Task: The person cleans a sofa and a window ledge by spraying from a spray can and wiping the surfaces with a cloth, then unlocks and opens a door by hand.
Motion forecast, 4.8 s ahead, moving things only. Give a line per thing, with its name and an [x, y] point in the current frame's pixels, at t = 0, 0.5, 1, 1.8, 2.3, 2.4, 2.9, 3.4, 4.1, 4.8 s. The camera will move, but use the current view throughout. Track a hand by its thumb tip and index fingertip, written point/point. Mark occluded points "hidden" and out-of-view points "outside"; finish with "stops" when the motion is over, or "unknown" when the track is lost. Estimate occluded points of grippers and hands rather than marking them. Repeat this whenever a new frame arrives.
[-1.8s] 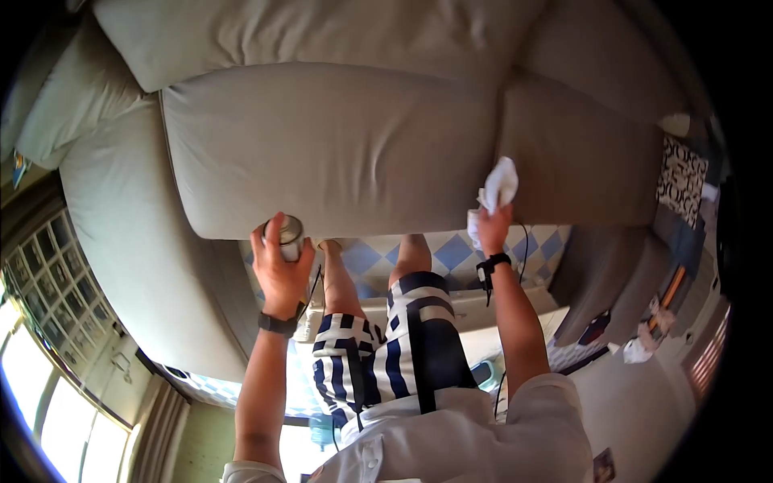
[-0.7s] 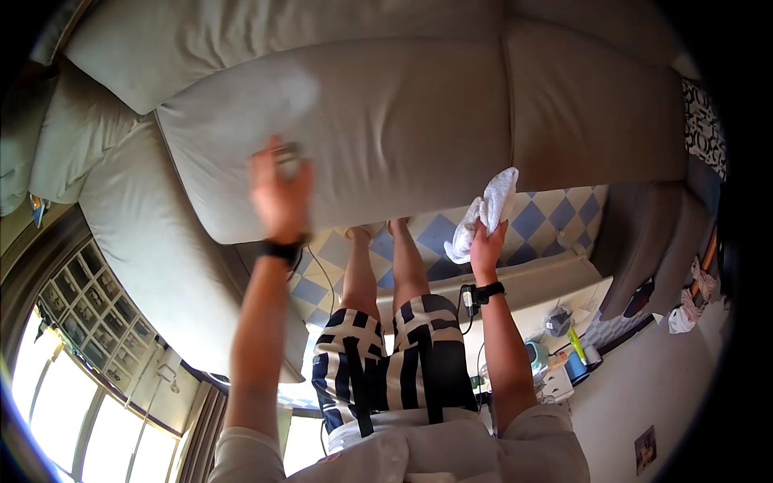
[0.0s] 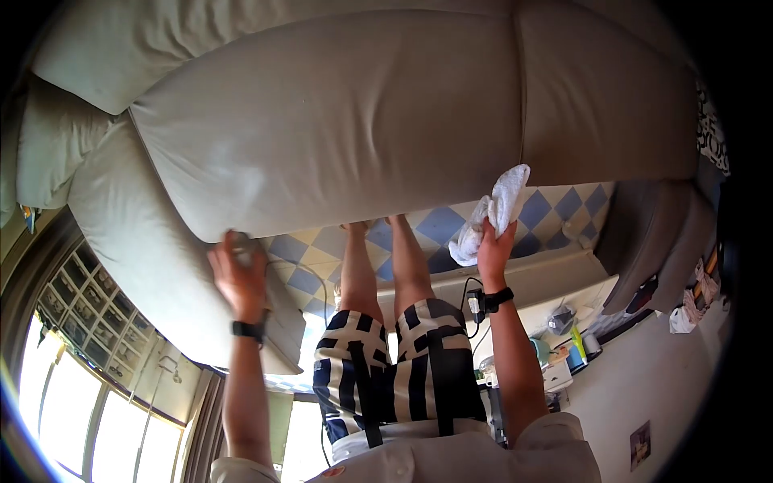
white and yellow spray can: [245, 254] [293, 252] [341, 226] [284, 268] [273, 239] [277, 233] [282, 236] [261, 247] [266, 243] [266, 238]
white cloth: [494, 211] [494, 209] [499, 203] [502, 96] [450, 87] [459, 88] [471, 93] stops
left hand: [254, 250]/[232, 229] [304, 251]/[288, 227] [358, 223]/[334, 196] [285, 248]/[256, 226] [277, 217]/[259, 193] [280, 208]/[263, 186] [290, 204]/[272, 184] [270, 230]/[251, 207] [274, 228]/[253, 208] [272, 222]/[253, 206]
right hand: [486, 221]/[501, 209] [485, 220]/[497, 208] [491, 211]/[506, 200] [482, 94]/[501, 81] [421, 90]/[444, 70] [431, 89]/[453, 70] [442, 87]/[463, 71] [432, 88]/[456, 72] stops

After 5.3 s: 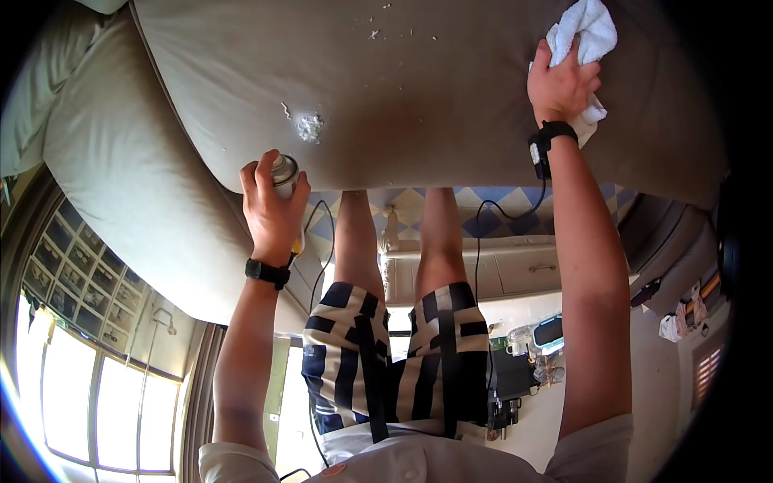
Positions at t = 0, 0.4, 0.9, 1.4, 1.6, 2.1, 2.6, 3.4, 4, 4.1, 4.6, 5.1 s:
white and yellow spray can: [289, 200] [299, 187] [301, 187] [302, 187] [302, 188] [265, 220] [314, 233] [305, 185] [291, 164] [281, 124] [273, 94] [273, 94]
white cloth: [579, 60] [578, 61] [578, 61] [577, 62] [577, 63] [575, 85] [446, 124] [551, 65] [522, 7] [578, 56] [431, 139] outside
left hand: [298, 175]/[272, 149] [313, 163]/[290, 137] unknown
right hand: [539, 43]/[567, 33] [540, 44]/[567, 34] [541, 42]/[570, 34] [542, 43]/[568, 34] [543, 44]/[568, 34] [553, 85]/[571, 69] [410, 155]/[431, 122] [531, 50]/[553, 64] [508, 21]/outside [563, 50]/[590, 54] [434, 177]/[435, 162] [548, 1]/outside

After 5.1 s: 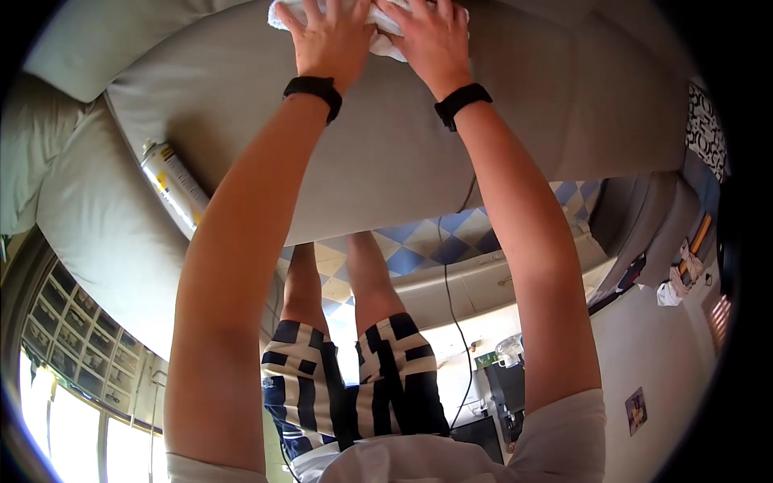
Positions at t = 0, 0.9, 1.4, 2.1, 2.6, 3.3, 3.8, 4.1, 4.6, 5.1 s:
white and yellow spray can: [178, 188] [178, 188] [178, 188] [199, 187] [184, 209] [171, 232] [169, 211] [172, 212] [174, 208] [166, 213]
white cloth: [368, 18] [539, 76] [359, 190] [298, 81] [310, 84] [304, 85] [305, 84] [308, 84] stops
left hand: [368, 25]/outside [527, 69]/[543, 49] [351, 207]/[368, 178] [196, 152]/[156, 134] [190, 174]/[168, 141] [186, 206]/[178, 168] [177, 191]/[155, 164] [180, 193]/[158, 169] [181, 189]/[160, 166] [173, 191]/[150, 170]
right hand: [385, 36]/[391, 1] [530, 85]/[539, 65] [361, 218]/[368, 194] [294, 110]/[309, 76] [308, 116]/[322, 80] [301, 116]/[312, 82] [301, 113]/[314, 81] [306, 113]/[319, 79] stops

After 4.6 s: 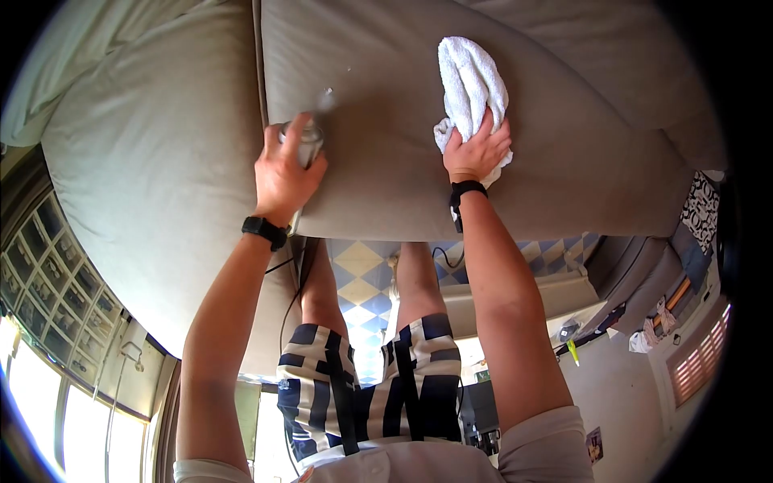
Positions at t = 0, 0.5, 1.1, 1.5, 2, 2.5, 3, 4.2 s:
white and yellow spray can: [301, 169] [285, 173] [274, 216] [152, 250] [293, 240] [268, 247] [255, 230] [301, 194]
white cloth: [473, 103] [473, 105] [342, 62] [347, 156] [492, 126] stops
left hand: [313, 151]/[302, 113] [300, 149]/[282, 112] [274, 186]/[232, 161] [184, 231]/[134, 230] [317, 239]/[284, 207] [275, 229]/[237, 211] [261, 206]/[226, 184] [310, 147]/[287, 113]
right hand: [456, 125]/[486, 107] [457, 126]/[486, 107] [322, 87]/[331, 59] [355, 192]/[357, 160] [480, 145]/[506, 129] stops

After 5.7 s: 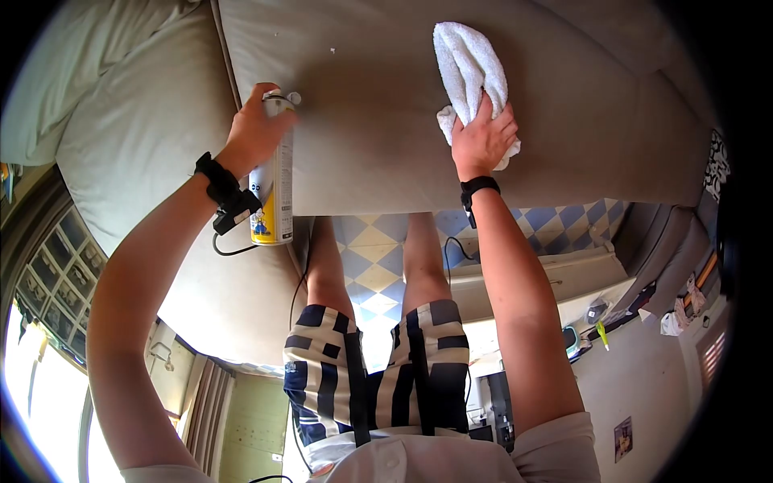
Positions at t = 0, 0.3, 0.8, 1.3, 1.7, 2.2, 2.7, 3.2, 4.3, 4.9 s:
white and yellow spray can: [274, 171] [280, 171] [252, 190] [217, 201] [228, 193] [228, 189] [231, 188] [225, 195] outside outside
white cloth: [475, 89] [475, 89] [471, 84] [326, 62] [328, 75] [490, 126] [289, 41] [641, 138] [416, 466] [363, 461]
left hand: [292, 117]/[278, 93] [300, 121]/[286, 94] [267, 157]/[249, 126] [224, 172]/[204, 150] [235, 169]/[216, 145] [237, 169]/[219, 145] [236, 167]/[218, 143] [229, 166]/[210, 143] [472, 481]/[505, 475] outside
right hand: [460, 114]/[484, 94] [460, 114]/[483, 93] [459, 100]/[481, 84] [317, 79]/[317, 54] [345, 79]/[331, 67] [504, 153]/[498, 126] [281, 57]/[272, 51] [639, 132]/[638, 134] [392, 473]/[413, 464] [349, 465]/[357, 460]

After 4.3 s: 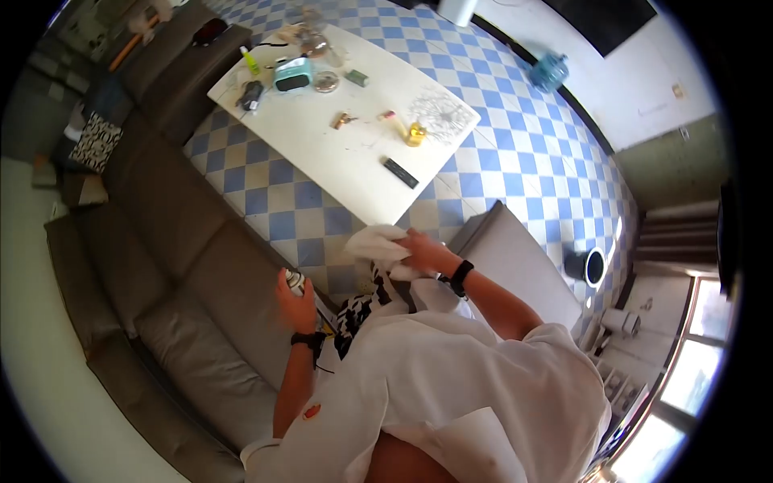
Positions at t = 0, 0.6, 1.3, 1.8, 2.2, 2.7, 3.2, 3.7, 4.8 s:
white and yellow spray can: [308, 299] [445, 194] [580, 122] [603, 82] [632, 106] [659, 151] [674, 184] [688, 221] [690, 270]
white cloth: [384, 249] [500, 207] [579, 162] [602, 130] [626, 149] [660, 184] [668, 212] [688, 237] [681, 279]
left hand: [306, 280]/[284, 269] [454, 190]/[443, 162] [582, 113]/[573, 90] [607, 79]/[602, 62] [635, 109]/[636, 96] [660, 155]/[667, 150] [674, 190]/[681, 186] [686, 226]/[693, 227] [688, 274]/[692, 277]
right hand: [403, 263]/[392, 243] [506, 226]/[507, 210] [580, 172]/[581, 165] [602, 137]/[604, 135] [625, 152]/[627, 154] [659, 186]/[660, 187] [667, 212]/[667, 215] [686, 234]/[688, 239] [682, 277]/[680, 281]

